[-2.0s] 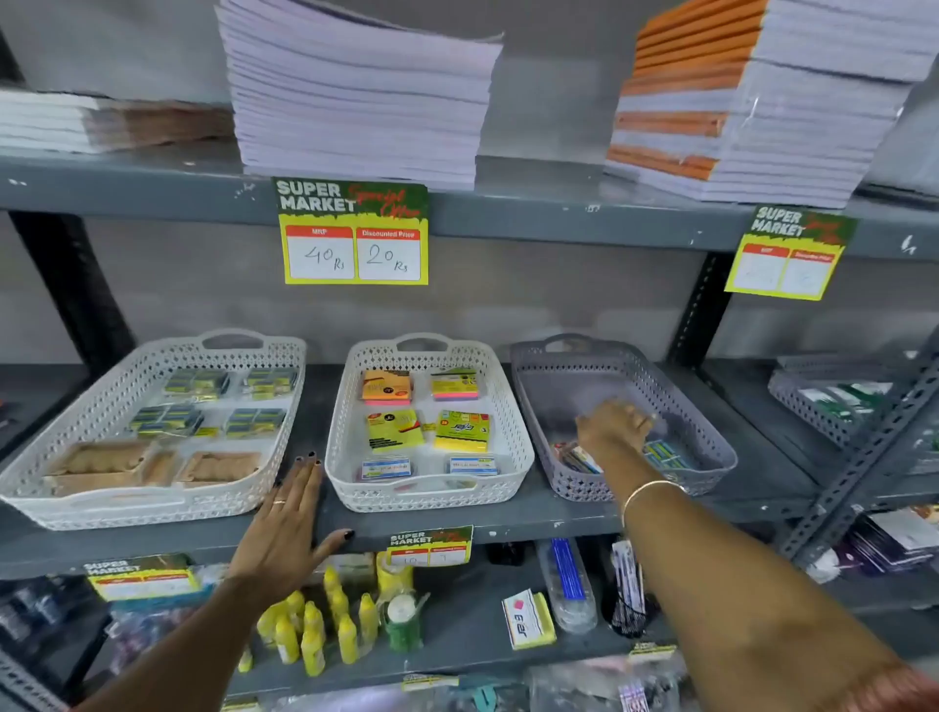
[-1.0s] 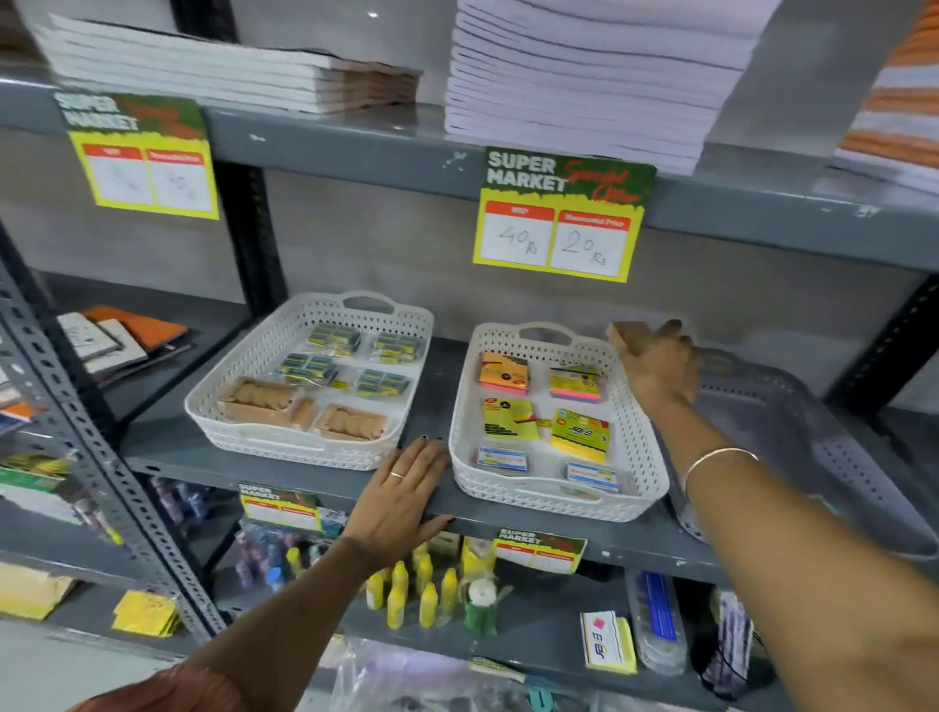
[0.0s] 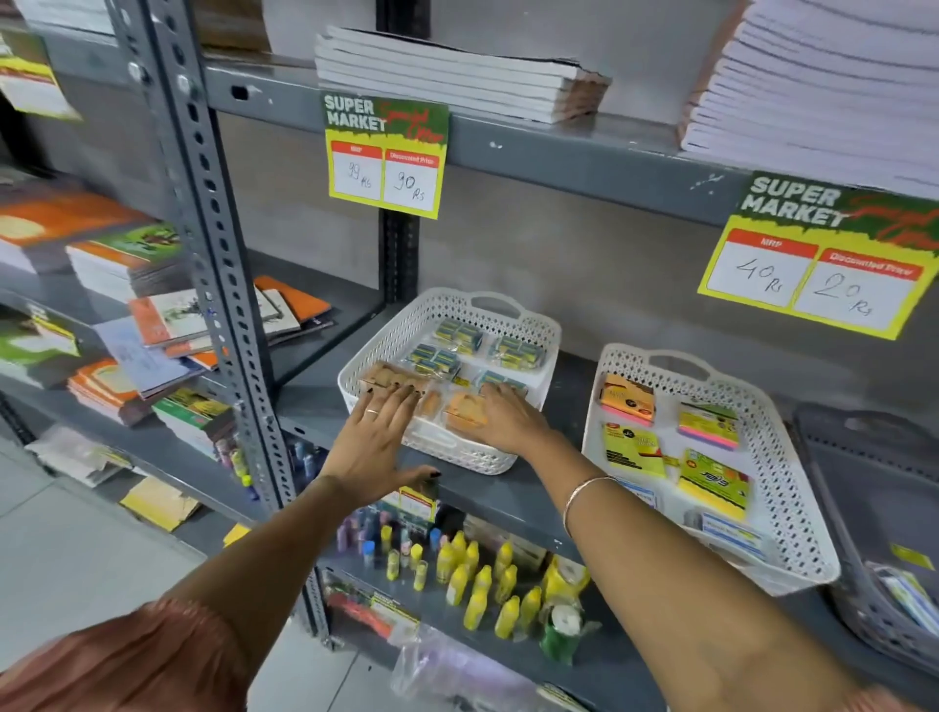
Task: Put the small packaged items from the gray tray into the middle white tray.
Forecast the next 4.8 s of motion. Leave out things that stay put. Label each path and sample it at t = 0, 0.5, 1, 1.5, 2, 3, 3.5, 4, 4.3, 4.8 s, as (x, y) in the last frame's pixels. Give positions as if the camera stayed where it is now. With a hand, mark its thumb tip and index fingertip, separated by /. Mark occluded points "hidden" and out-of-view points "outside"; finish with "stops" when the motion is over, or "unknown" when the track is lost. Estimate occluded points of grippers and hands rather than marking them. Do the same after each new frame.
orange-tan packaged box: (467, 410) (497, 419) stops
clear pin box with blue-white label: (910, 598) (910, 598) (900, 582) (891, 567) (647, 470) (642, 482) stops
pink-white sticky note pack: hidden hidden hidden hidden outside (907, 588) (892, 578) (919, 565) (883, 439) (733, 472)
left hand: (442, 461)/(405, 402) (539, 456)/(509, 381) (667, 523)/(626, 432) (667, 522)/(627, 430) (670, 520)/(626, 428) (668, 522)/(624, 429) (669, 522)/(624, 428) (668, 519)/(622, 431) stops
right hand: (448, 426)/(483, 390) (629, 379)/(642, 359) (877, 563)/(908, 555) (887, 560)/(888, 563) (647, 493)/(646, 469) (881, 570)/(908, 561) (858, 576)/(902, 576) (861, 557)/(925, 561) (786, 430)/(859, 443) (690, 462)/(755, 476)

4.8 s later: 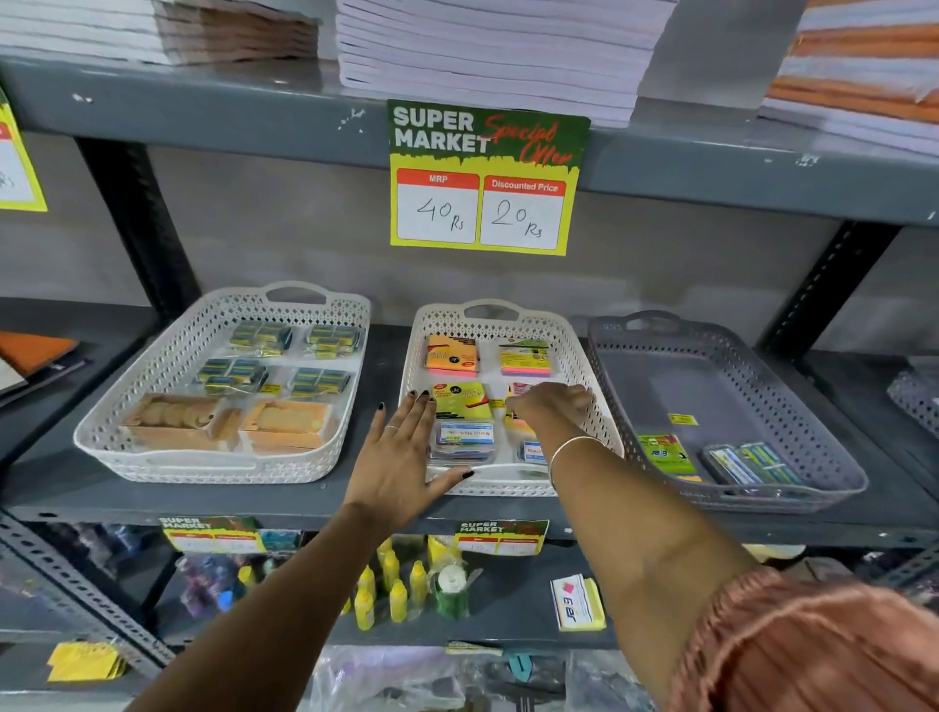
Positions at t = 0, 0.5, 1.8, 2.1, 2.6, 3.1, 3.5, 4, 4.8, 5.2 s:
pink-white sticky note pack: (521, 404) (522, 403) (541, 409) stops
green sticky note pack: (668, 455) (668, 455) (646, 441) (656, 392) (464, 380) (451, 397) (451, 393) (448, 396) (464, 394) (464, 394)
clear pin box with blue-white label: (731, 465) (731, 465) (731, 465) (731, 465) (731, 465) (731, 465) (731, 465) (731, 465) (692, 416) (673, 392)
right hand: (511, 399)/(566, 393) (515, 383)/(565, 383) (652, 454)/(668, 452) (636, 402)/(684, 390) (475, 405)/(486, 359) (467, 413)/(456, 374) (460, 403)/(475, 380) (457, 399)/(484, 397) (705, 456)/(722, 450) (668, 399)/(700, 379)

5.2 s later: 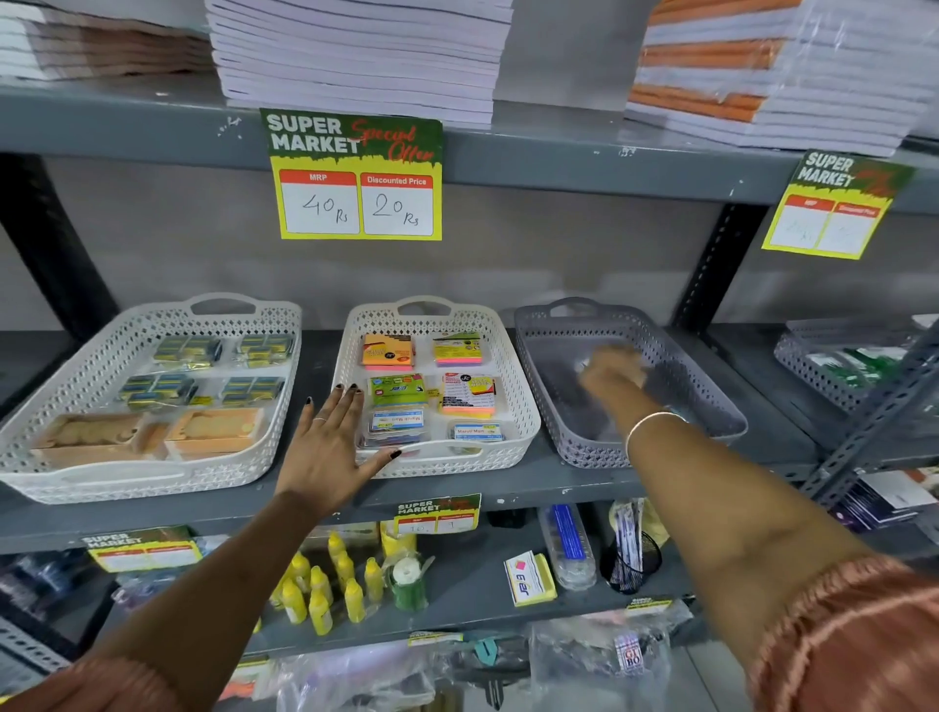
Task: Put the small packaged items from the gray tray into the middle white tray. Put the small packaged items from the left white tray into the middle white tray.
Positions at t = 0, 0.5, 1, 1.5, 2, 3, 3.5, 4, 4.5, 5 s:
orange-tan packaged box: (214, 429) (214, 429) (214, 429) (214, 429) (214, 429) (214, 429) (214, 429) (190, 431) stops
clear pin box with blue-white label: (587, 367) (471, 416) (489, 424) stops
clear pack of green-blue boxes: (672, 421) (672, 421) (672, 421) (657, 415) (641, 408) (237, 378) (227, 385) (234, 383) stops
brown packaged box: (91, 435) (91, 435) (91, 435) (91, 435) (91, 435) (91, 435) (91, 435) (132, 441) stops
left hand: (397, 443)/(354, 390) (397, 445)/(355, 389) (408, 446)/(369, 380) (532, 459)/(490, 395) (534, 464)/(497, 389) (154, 474)/(124, 411) (122, 455)/(114, 397) (106, 469)/(134, 423) (112, 469)/(138, 423) (120, 468)/(146, 418)
right hand: (583, 373)/(611, 353) (479, 428)/(467, 398) (475, 408)/(476, 383) (656, 419)/(670, 407) (634, 425)/(647, 421) (237, 398)/(254, 360) (209, 383)/(229, 351) (206, 455)/(207, 406) stops

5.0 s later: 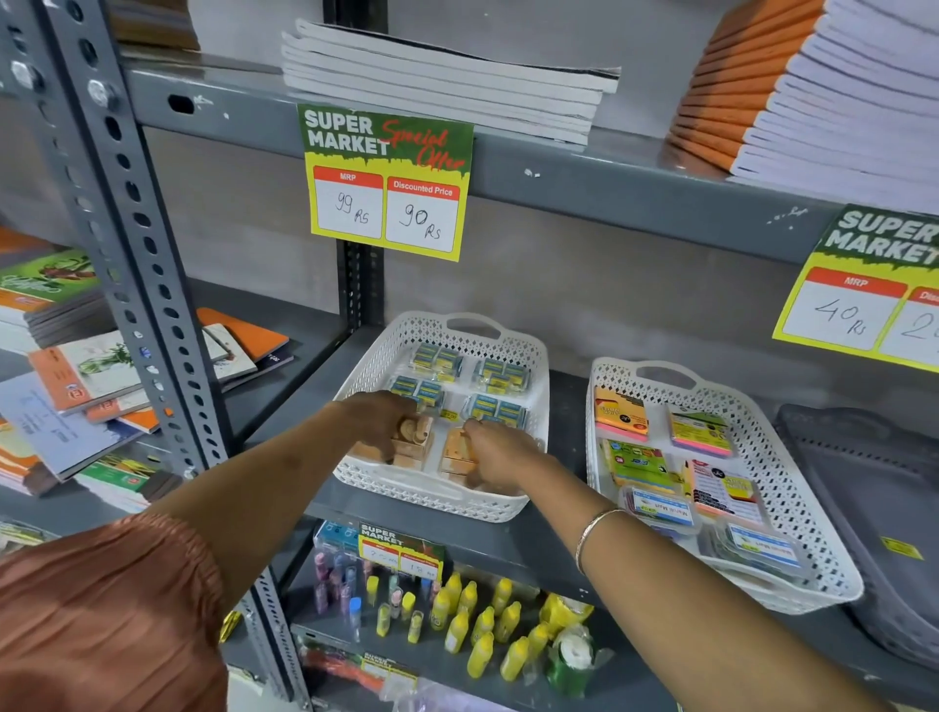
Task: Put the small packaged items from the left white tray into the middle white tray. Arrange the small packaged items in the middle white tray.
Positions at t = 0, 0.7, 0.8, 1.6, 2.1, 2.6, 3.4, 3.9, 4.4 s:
orange-tan packaged box: (464, 452) (489, 456) stops
clear pin box with blue-white label: (660, 509) (660, 509) (660, 509) (660, 509) (658, 511) (654, 511) (617, 509) stops
pink-white sticky note pack: (723, 490) (723, 490) (723, 490) (723, 490) (723, 490) (723, 490) (705, 483) (700, 481) (698, 478)
clear pin box with blue-white label: (760, 546) (760, 546) (760, 546) (760, 546) (727, 534) (727, 535) (736, 546) stops
left hand: (390, 465)/(411, 421) (419, 415)/(425, 390) (418, 410)/(425, 388) (641, 452)/(627, 419) (646, 535)/(646, 493) (644, 533)/(646, 496) (629, 488)/(624, 447) (638, 492)/(632, 453) (641, 490)/(631, 446)
right hand: (465, 483)/(468, 434) (503, 425)/(488, 399) (501, 428)/(487, 398) (713, 458)/(704, 449) (750, 560)/(724, 515) (751, 561)/(722, 513) (712, 517)/(704, 464) (709, 514)/(695, 458) (705, 512)/(695, 455)

